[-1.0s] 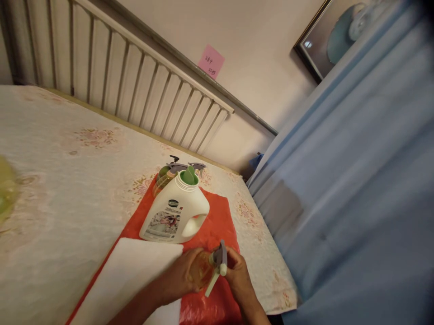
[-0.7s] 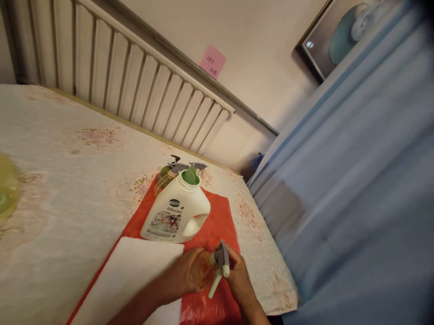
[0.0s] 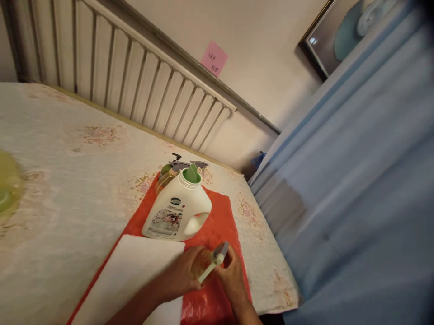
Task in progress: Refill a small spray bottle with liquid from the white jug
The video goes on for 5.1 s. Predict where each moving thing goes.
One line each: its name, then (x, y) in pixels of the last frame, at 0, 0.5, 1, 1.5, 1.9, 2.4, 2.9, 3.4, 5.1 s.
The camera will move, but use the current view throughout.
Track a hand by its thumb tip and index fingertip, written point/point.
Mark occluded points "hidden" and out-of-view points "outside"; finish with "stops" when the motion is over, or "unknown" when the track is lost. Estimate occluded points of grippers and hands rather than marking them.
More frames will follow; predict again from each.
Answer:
small yellow spray bottle with grey trigger head: (207, 265) (206, 266) (204, 268) (203, 269) (204, 267) (204, 268) (207, 265) (208, 266) (240, 260)
left hand: (207, 283)/(210, 251) (203, 288)/(211, 251) (200, 269)/(205, 241) (199, 254)/(196, 253) (200, 251)/(196, 252) (202, 270)/(206, 241) (205, 280)/(211, 253) (202, 287)/(207, 247) (193, 260)/(197, 257)
right hand: (210, 261)/(216, 254) (209, 262)/(215, 254) (209, 259)/(215, 255) (208, 264)/(214, 254) (213, 267)/(212, 246) (206, 268)/(212, 254) (209, 264)/(213, 255) (202, 277)/(210, 253) (239, 263)/(240, 250)

